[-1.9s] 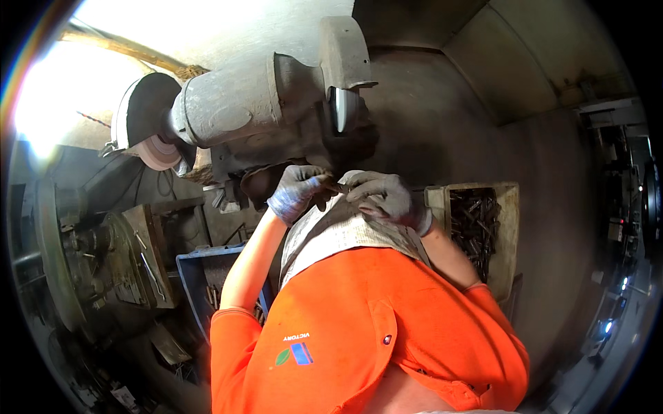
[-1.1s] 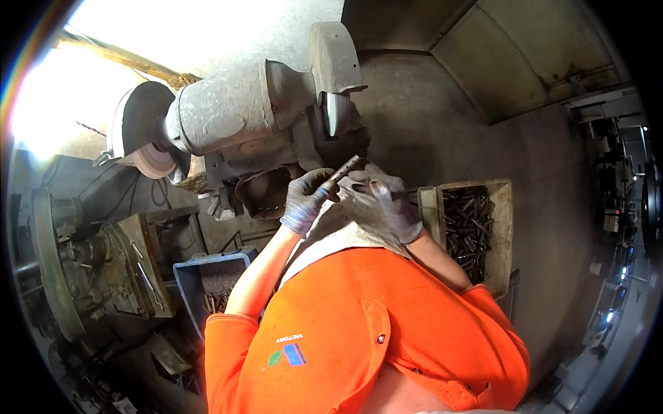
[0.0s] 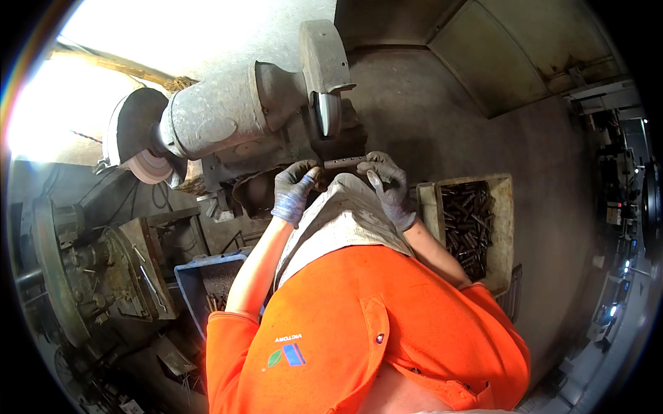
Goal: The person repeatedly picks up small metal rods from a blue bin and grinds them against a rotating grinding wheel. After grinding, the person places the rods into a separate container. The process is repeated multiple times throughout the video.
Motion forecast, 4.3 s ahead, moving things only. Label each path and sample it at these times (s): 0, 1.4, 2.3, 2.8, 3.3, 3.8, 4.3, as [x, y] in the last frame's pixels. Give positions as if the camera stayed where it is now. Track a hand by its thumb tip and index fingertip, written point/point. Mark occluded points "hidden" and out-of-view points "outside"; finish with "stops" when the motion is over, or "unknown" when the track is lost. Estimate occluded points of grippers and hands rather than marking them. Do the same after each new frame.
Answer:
small metal rod: [343, 162] [316, 144] [315, 141] [327, 156] [334, 157] [334, 148] [335, 140]
left hand: [318, 170]/[319, 166] [300, 149]/[298, 146] [301, 145]/[302, 144] [308, 169]/[310, 165] [311, 166]/[314, 163] [314, 155]/[316, 152] [320, 139]/[320, 140]
right hand: [365, 174]/[363, 168] [340, 144]/[334, 145] [344, 140]/[334, 143] [354, 174]/[350, 162] [355, 189]/[353, 171] [356, 169]/[355, 156] [365, 135]/[359, 146]

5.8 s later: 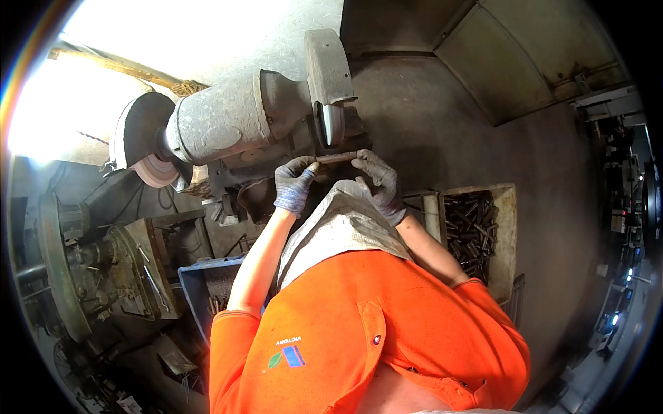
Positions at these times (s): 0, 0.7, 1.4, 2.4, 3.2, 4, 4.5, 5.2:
small metal rod: [337, 157] [345, 149] [327, 151] [323, 154] [353, 166] [452, 214] hidden hidden
left hand: [316, 165]/[317, 162] [331, 152]/[332, 150] [313, 155]/[313, 153] [305, 161]/[304, 157] [331, 178]/[329, 165] [321, 198]/[323, 194] [317, 197]/[310, 207] [216, 288]/[212, 282]
right hand: [358, 176]/[356, 165] [370, 155]/[364, 151] [352, 153]/[346, 153] [343, 166]/[341, 158] [368, 201]/[371, 184] [448, 224]/[456, 225] [453, 220]/[459, 221] [376, 220]/[373, 216]

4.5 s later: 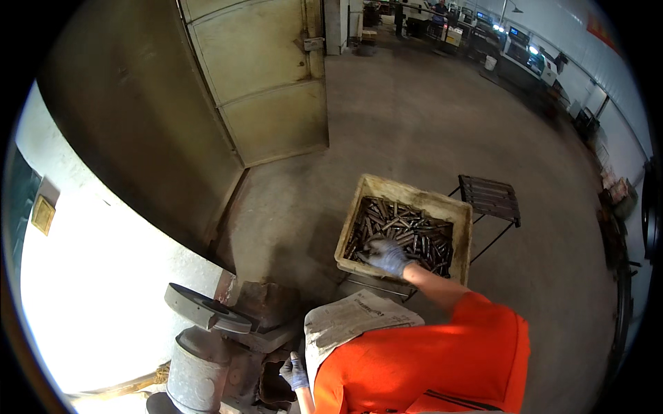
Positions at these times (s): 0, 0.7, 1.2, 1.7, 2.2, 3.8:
left hand: [294, 353]/[300, 361] outside outside outside outside [264, 349]/[262, 345]
right hand: [361, 258]/[367, 251] [333, 320]/[330, 320] [325, 309]/[324, 308] [331, 308]/[330, 306] [321, 305]/[318, 304] [278, 325]/[270, 326]

